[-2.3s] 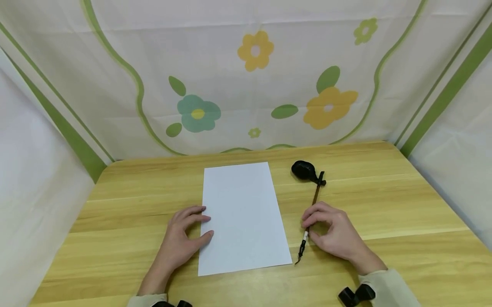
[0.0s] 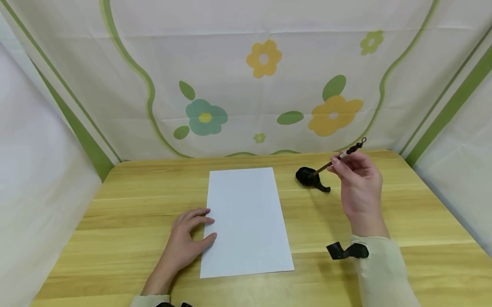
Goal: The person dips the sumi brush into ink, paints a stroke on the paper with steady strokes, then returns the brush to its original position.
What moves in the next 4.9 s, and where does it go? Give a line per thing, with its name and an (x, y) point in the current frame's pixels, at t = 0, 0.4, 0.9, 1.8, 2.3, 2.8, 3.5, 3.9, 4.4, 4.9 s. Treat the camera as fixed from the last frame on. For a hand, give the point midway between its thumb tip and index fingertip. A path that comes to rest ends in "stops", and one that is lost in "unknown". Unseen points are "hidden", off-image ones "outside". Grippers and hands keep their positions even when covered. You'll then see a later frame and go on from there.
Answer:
brown and black sumi brush: (334, 161) (327, 157) (328, 158) (330, 159) (327, 160) (332, 159) (341, 155) (338, 157) (341, 156) (346, 155)
right hand: (341, 159) (328, 153) (326, 156) (327, 158) (324, 159) (331, 157) (343, 149) (341, 151) (343, 150) (353, 149)

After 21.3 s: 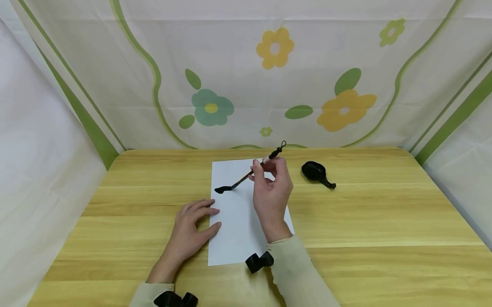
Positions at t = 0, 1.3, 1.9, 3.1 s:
brown and black sumi brush: (254, 170) (269, 168) (272, 167) (278, 166)
right hand: (257, 162) (272, 160) (276, 159) (282, 158)

